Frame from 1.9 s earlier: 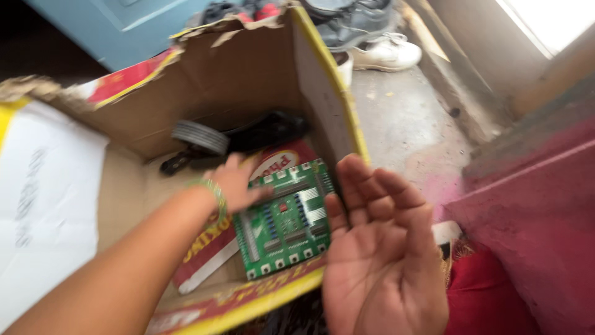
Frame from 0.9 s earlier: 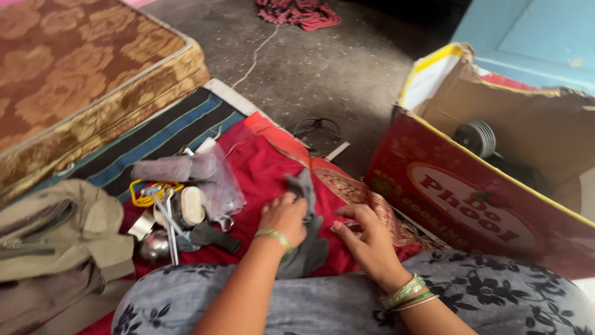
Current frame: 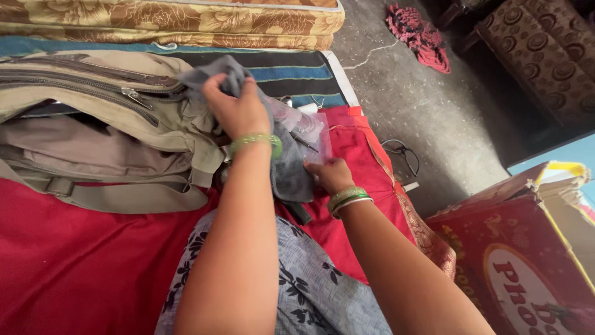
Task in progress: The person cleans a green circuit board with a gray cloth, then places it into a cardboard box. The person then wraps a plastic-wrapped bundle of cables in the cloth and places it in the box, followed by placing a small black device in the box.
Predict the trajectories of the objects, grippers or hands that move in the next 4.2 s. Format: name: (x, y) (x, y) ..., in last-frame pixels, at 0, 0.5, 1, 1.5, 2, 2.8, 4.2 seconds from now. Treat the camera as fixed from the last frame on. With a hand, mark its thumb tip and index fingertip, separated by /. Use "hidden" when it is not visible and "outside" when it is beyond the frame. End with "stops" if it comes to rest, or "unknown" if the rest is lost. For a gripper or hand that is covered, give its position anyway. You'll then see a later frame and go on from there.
gray cloth: (274, 135) (292, 145) (466, 248) (369, 212) (411, 165) (387, 191) (373, 182)
gray cable in a large clear bag: (311, 138) (393, 192) (448, 216) (516, 246) (457, 228) (453, 236) (448, 210)
left hand: (249, 82)/(225, 80) (276, 84)/(260, 78) (521, 319)/(522, 280) (383, 156)/(370, 164) (414, 117)/(411, 119) (424, 185)/(422, 168) (379, 151)/(376, 123)
right hand: (307, 165)/(316, 166) (405, 211)/(390, 197) (463, 277)/(459, 247) (462, 279)/(459, 241) (433, 247)/(446, 227) (414, 264)/(426, 235) (446, 250)/(468, 231)

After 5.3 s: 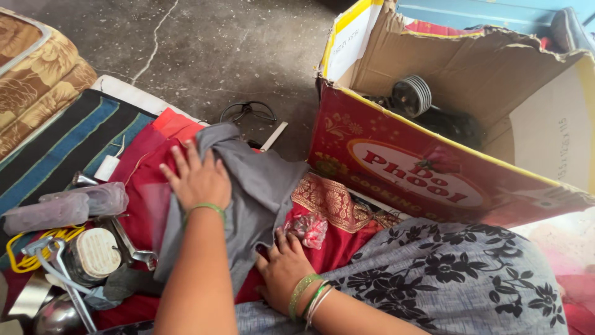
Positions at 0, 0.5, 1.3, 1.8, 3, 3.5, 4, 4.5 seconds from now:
gray cloth: (244, 200) (220, 216) (167, 247) (60, 296) (96, 258) outside outside (227, 233)
gray cable in a large clear bag: hidden (280, 226) (236, 225) (237, 243) (296, 172) (193, 217) (208, 190) (188, 215)
left hand: (219, 161)/(206, 147) (184, 210)/(166, 192) (148, 250)/(137, 234) outside (28, 239)/outside outside outside (276, 214)/(273, 190)
right hand: (259, 290)/(257, 249) (263, 284)/(258, 245) (281, 242)/(261, 221) (288, 188)/(279, 194) (306, 158)/(298, 139) (192, 176)/(189, 165) (217, 182)/(214, 142) (273, 227)/(272, 215)

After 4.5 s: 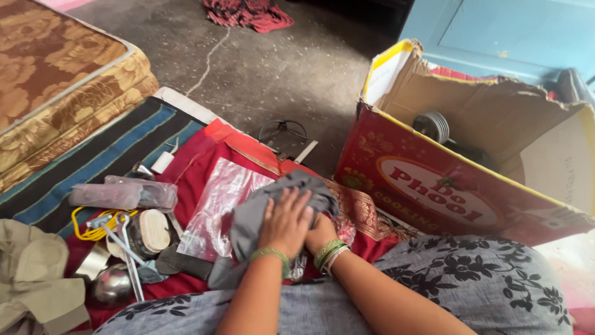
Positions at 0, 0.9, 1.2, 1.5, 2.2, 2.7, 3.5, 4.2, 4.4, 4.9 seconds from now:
gray cloth: (270, 219) (184, 209) stops
gray cable in a large clear bag: (223, 209) (341, 186) (351, 201) (331, 259) (279, 260) (305, 237) (286, 158) (286, 194) (283, 196) (280, 195)
left hand: (311, 208)/(307, 189) (205, 208)/(180, 198) (259, 213)/(312, 216) (211, 228)/(248, 225) (216, 246)/(229, 229) (252, 244)/(256, 231) (256, 183)/(259, 188) (261, 204)/(253, 188) (259, 208)/(246, 181) (260, 209)/(257, 199)
right hand: (298, 227)/(297, 218) (359, 188)/(374, 147) (364, 222)/(416, 149) (358, 267)/(391, 180) (386, 256)/(360, 229) (370, 216)/(356, 214) (339, 185)/(325, 192) (329, 190)/(321, 186) (329, 188)/(321, 184) (331, 190)/(320, 192)

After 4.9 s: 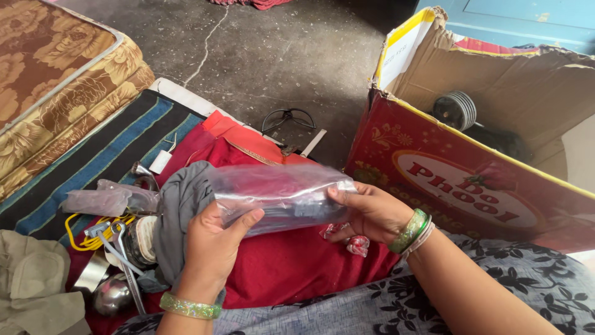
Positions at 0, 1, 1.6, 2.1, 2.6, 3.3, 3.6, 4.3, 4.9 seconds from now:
gray cable in a large clear bag: (279, 197) (285, 199) (288, 204) (292, 211) (287, 224) (267, 230) (277, 226) (526, 93) (471, 170)
left hand: (257, 214)/(255, 203) (251, 211)/(232, 203) (252, 208)/(222, 174) (266, 229)/(260, 200) (272, 234)/(270, 226) (240, 237)/(240, 225) (247, 236)/(242, 225) (461, 79)/(450, 78) (460, 164)/(445, 163)
right hand: (336, 191)/(324, 192) (331, 195)/(323, 180) (342, 179)/(341, 155) (337, 190)/(324, 191) (315, 231)/(305, 204) (306, 241)/(299, 222) (323, 231)/(323, 216) outside outside

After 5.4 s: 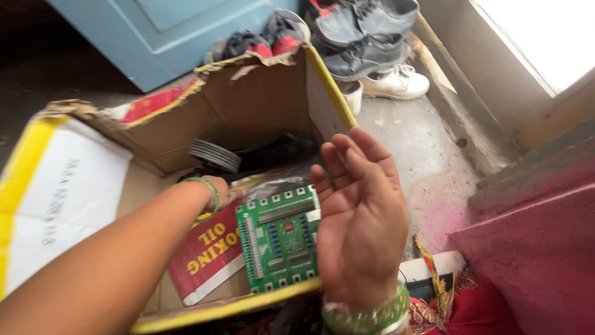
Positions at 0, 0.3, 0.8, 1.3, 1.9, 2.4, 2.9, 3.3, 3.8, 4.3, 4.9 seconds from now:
left hand: (250, 192)/(216, 198) (90, 230)/(83, 202) outside outside outside outside outside outside outside outside outside
right hand: (359, 156)/(359, 133) (340, 156)/(341, 121) outside outside outside outside outside outside outside outside outside

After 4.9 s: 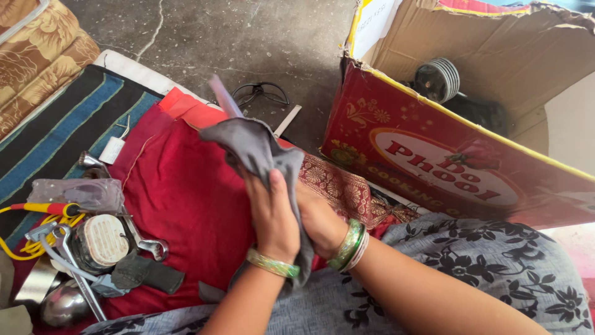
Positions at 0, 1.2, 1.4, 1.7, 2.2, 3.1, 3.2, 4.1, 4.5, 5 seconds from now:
gray cloth: (260, 172) (280, 173) (284, 194) (267, 192) (229, 206) (263, 202) (256, 210) (238, 194) (225, 197) (224, 214)
narrow plastic-wrapped cable packet: (228, 100) hidden hidden (293, 202) (218, 180) (252, 186) (256, 186) (253, 200) (238, 198) (233, 195)
left hand: (278, 173)/(260, 150) (265, 189)/(255, 160) (275, 204)/(259, 170) (259, 204)/(240, 177) (171, 161)/(157, 154) (255, 170)/(243, 136) (238, 162)/(216, 127) (234, 165)/(225, 148) (216, 157)/(205, 143) (197, 147)/(197, 139)
right hand: (285, 190)/(268, 183) (285, 195)/(276, 171) (308, 186)/(285, 150) (310, 171)/(307, 160) (272, 223)/(261, 210) (269, 224)/(254, 197) (264, 228)/(249, 199) (279, 235)/(257, 191) (273, 241)/(252, 199) (256, 241)/(239, 207)

